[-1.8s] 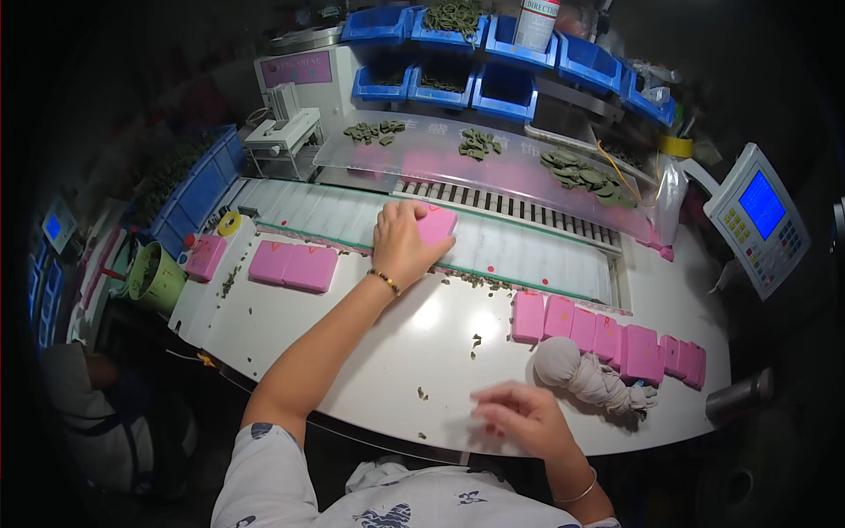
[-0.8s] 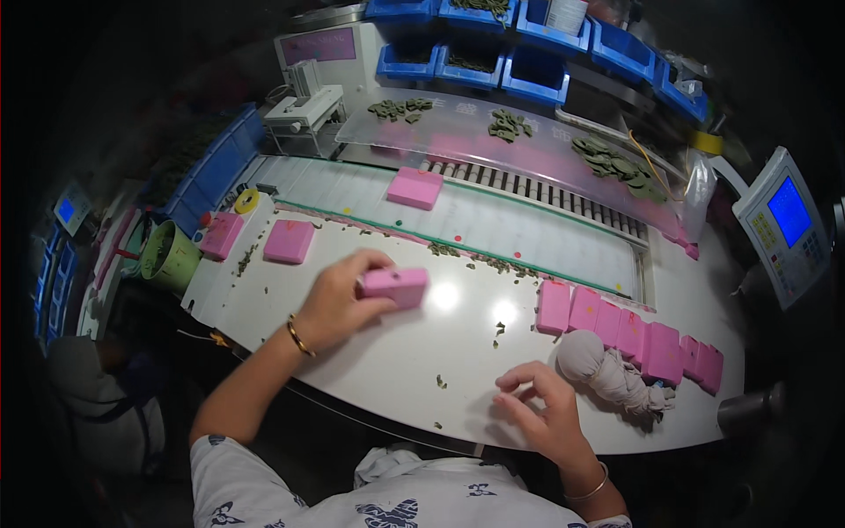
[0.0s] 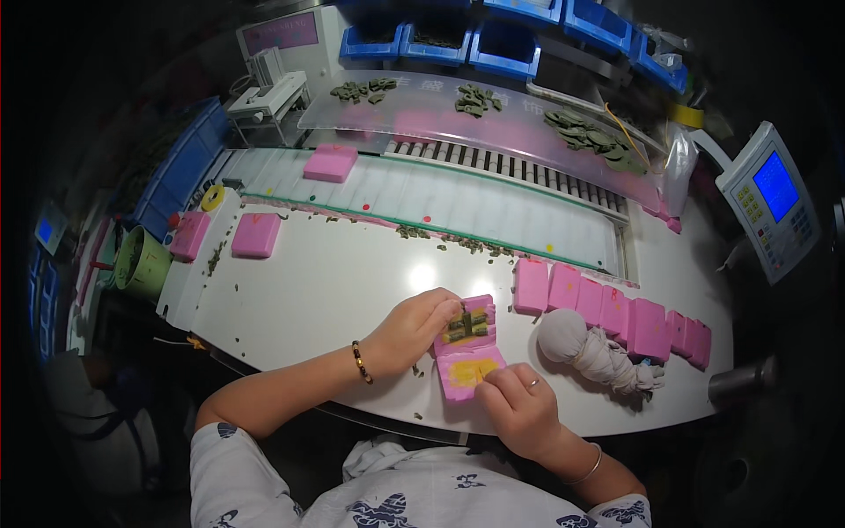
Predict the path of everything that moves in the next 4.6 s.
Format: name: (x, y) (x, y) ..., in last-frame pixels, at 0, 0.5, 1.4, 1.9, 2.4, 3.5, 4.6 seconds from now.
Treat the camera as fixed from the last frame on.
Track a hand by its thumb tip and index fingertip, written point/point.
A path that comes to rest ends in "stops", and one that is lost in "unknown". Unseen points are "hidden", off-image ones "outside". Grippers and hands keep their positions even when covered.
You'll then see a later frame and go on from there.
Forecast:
pink rubber mold: (467, 347) (485, 365) (507, 357) (511, 352) (556, 333) (466, 361) (468, 374)
knotted gray cloth powder bag: (590, 351) (590, 351) (590, 351) (590, 351) (590, 351) (582, 346) (547, 342)
dark green wax casting: (466, 323) (484, 339) (486, 343) (470, 340) (394, 306) (358, 282) (358, 282)
small pink and yellow insert with blue prongs: (448, 330) (460, 342) hidden hidden hidden (336, 283) (336, 283)
left hand: (460, 316)/(468, 314) (468, 306)/(483, 315) (477, 343)/(488, 331) (498, 364)/(493, 342) (403, 296)/(401, 295) (444, 400)/(453, 310) (445, 395)/(446, 291)
right hand: (481, 400)/(484, 390) (474, 367)/(486, 330) (485, 363)/(510, 345) (486, 361)/(510, 343) (529, 338)/(540, 319) (562, 364)/(580, 307) (499, 360)/(466, 319)

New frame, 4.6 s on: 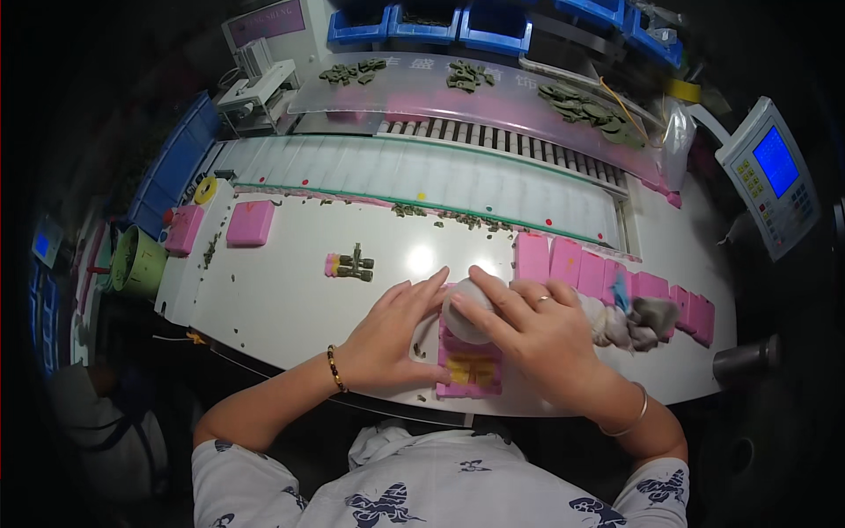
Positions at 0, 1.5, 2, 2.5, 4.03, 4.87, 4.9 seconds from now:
pink rubber mold: (469, 354) (474, 343) (473, 379) stops
knotted gray cloth powder bag: (548, 315) (595, 336) stops
dark green wax casting: (355, 264) (354, 266) (485, 319) (593, 292) (505, 358) hidden hidden
small pink and yellow insert with blue prongs: (333, 265) (330, 265) (449, 314) (376, 252) (396, 287) (406, 300) (401, 297)
left hand: (446, 377)/(443, 269) (337, 280)/(331, 247) (444, 324)/(443, 309) (384, 272)/(383, 268) (468, 365)/(454, 377) (413, 315)/(415, 291) (411, 315)/(412, 291)
right hand: (499, 338)/(464, 296) (492, 354)/(489, 317) (475, 340)/(494, 288) (551, 302)/(554, 280) (508, 388)/(494, 389) (662, 158)/(653, 148) (652, 172)/(643, 160)

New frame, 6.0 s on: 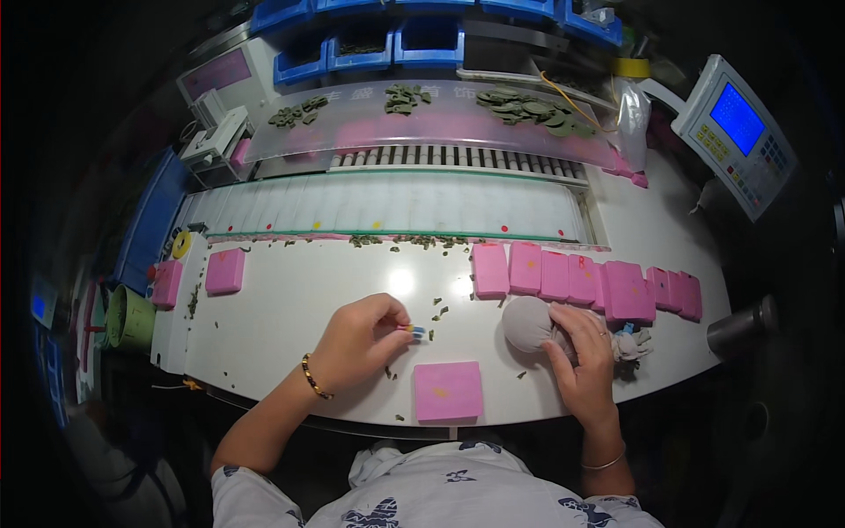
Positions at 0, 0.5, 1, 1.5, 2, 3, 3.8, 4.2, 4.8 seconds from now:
pink rubber mold: (448, 392) (448, 392) (448, 392) (445, 380) (460, 366) (459, 373) (448, 381) (441, 381) (432, 369)
knotted gray cloth powder bag: (560, 331) (588, 344) (566, 337) stops
small pink and yellow insert with blue prongs: (411, 331) (554, 335) (466, 297) (416, 331) (434, 345) (448, 345) (439, 353) (437, 353) (435, 341)
left hand: (407, 334)/(400, 322) (535, 334)/(546, 321) (467, 294)/(465, 280) (407, 336)/(401, 317) (429, 350)/(420, 332) (443, 352)/(431, 318) (443, 362)/(448, 328) (449, 367)/(445, 326) (432, 339)/(433, 323)
right hand: (547, 346)/(558, 313) (541, 356)/(555, 311) (508, 391)/(529, 332) (459, 367)/(462, 344) (472, 318)/(467, 320) (480, 322)/(472, 327) (475, 328)/(464, 333) (467, 332)/(464, 335) (477, 335)/(462, 321)

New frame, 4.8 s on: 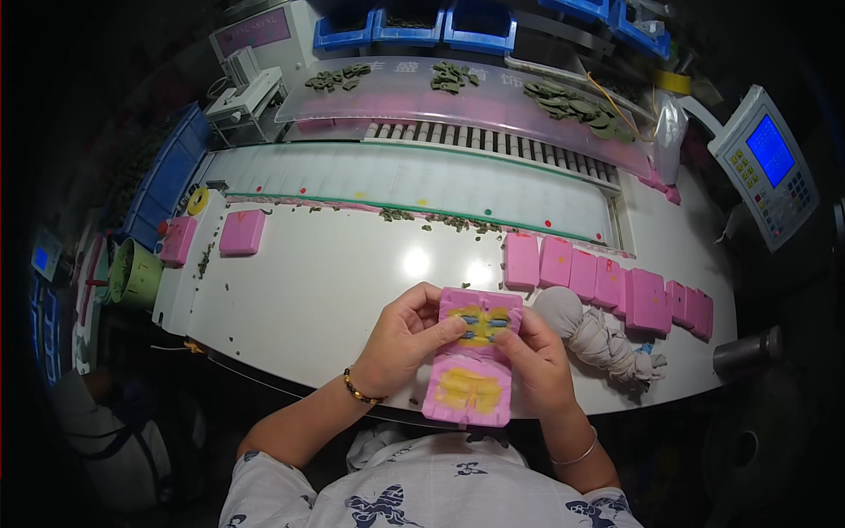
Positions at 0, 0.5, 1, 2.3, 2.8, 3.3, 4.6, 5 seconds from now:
pink rubber mold: (474, 355) (482, 324) (482, 327) (269, 154) stops
pink rubber mold: (242, 231) (242, 231) (242, 231) (230, 243) (454, 330) (462, 321) (469, 347) (471, 351)
left hand: (459, 324)/(460, 307) (437, 290)/(473, 302) (458, 320)/(450, 291) (241, 262)/(236, 220) (452, 343)/(464, 311) (446, 285)/(452, 294) (459, 314)/(456, 308) (448, 306)/(448, 294)
right hand: (505, 325)/(489, 309) (534, 308)/(495, 309) (491, 337)/(496, 320) (495, 340)/(487, 316) (481, 342)/(476, 324) (483, 369)/(487, 357) (480, 340)/(489, 304) (484, 342)/(503, 307)

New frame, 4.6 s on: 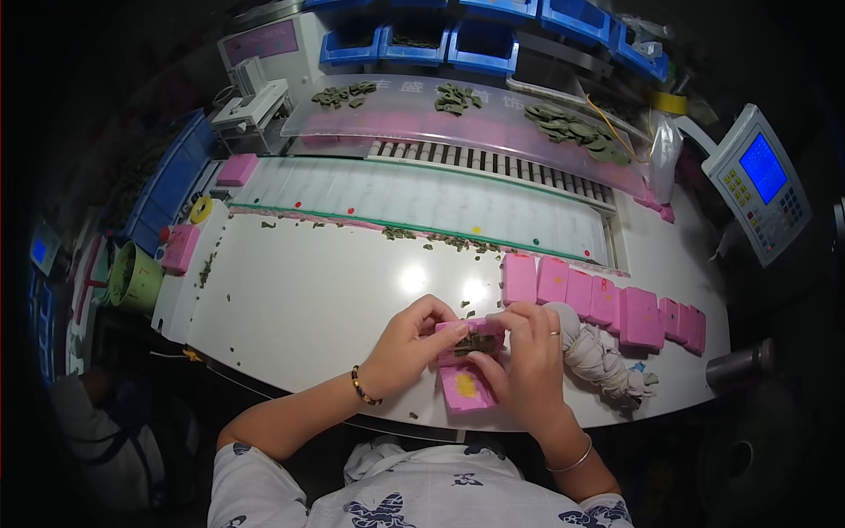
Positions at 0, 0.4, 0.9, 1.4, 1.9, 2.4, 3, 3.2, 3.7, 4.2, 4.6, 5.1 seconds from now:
dark green wax casting: (474, 343) (469, 343) (467, 342) (468, 343) (489, 351) (523, 315) (464, 330) (462, 328) (462, 320) (456, 343) (469, 319) (464, 308)
small pink insert with blue prongs: hidden hidden hidden hidden (513, 357) (505, 346) (495, 331) (503, 331) (508, 326) hidden hidden hidden
left hand: (459, 331)/(456, 324) (448, 323)/(448, 311) (447, 323)/(446, 311) (454, 321)/(448, 310) (455, 325)/(448, 312) (462, 371)/(459, 353) (473, 341)/(471, 321) (467, 335)/(463, 319) (473, 334)/(467, 316) (461, 351)/(464, 337) (458, 347)/(473, 334) (462, 310)/(471, 280)
right hand: (479, 356)/(489, 322) (483, 358)/(502, 325) (482, 353)/(502, 333) (465, 353)/(480, 326) (476, 355)/(488, 337) (545, 295)/(530, 292) (494, 336)/(491, 326) (516, 330)/(514, 319) (523, 319)/(510, 308) (488, 353)/(484, 343) (487, 339)/(492, 349) (504, 304)/(497, 319)

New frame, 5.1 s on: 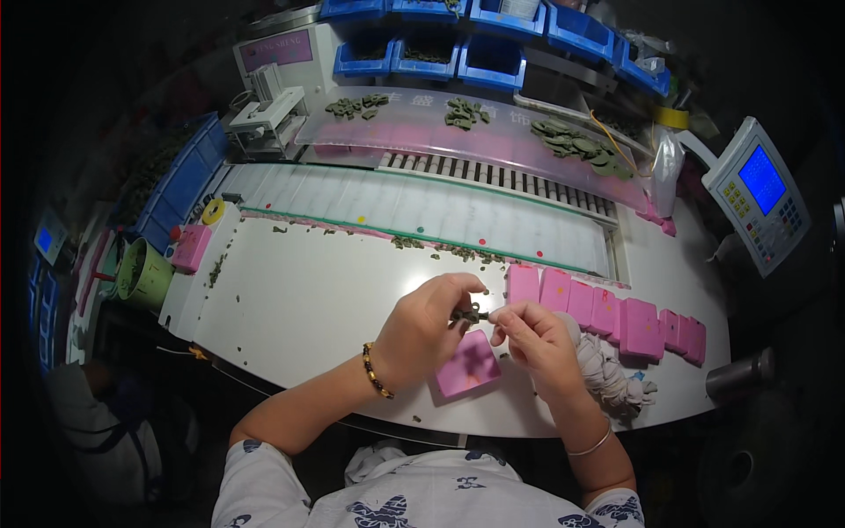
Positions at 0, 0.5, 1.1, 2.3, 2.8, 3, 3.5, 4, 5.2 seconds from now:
pink rubber mold: (467, 366) (467, 366) (470, 363) (474, 362) (476, 342) (458, 345) (467, 356) (471, 364) (495, 372)
dark green wax casting: (469, 314) (538, 305) hidden hidden hidden hidden hidden hidden hidden
small pink insert with blue prongs: hidden hidden (580, 281) (557, 321) (460, 367) (437, 400) (509, 343) (502, 352) (511, 356)
left hand: (466, 317)/(475, 287) (440, 321)/(440, 301) (466, 393)/(467, 348) (458, 400)/(468, 355) (453, 336)/(457, 330) (439, 311)/(448, 317) (449, 307)/(463, 317) (457, 320)/(467, 327) (478, 363)/(485, 326)
right hand: (506, 311)/(499, 326) (557, 283)/(554, 289) (576, 276)/(570, 251) (565, 322)/(564, 312) (476, 374)/(477, 361) (453, 409)/(452, 397) (515, 351)/(520, 337) (508, 358)/(517, 346) (512, 355)/(512, 346)

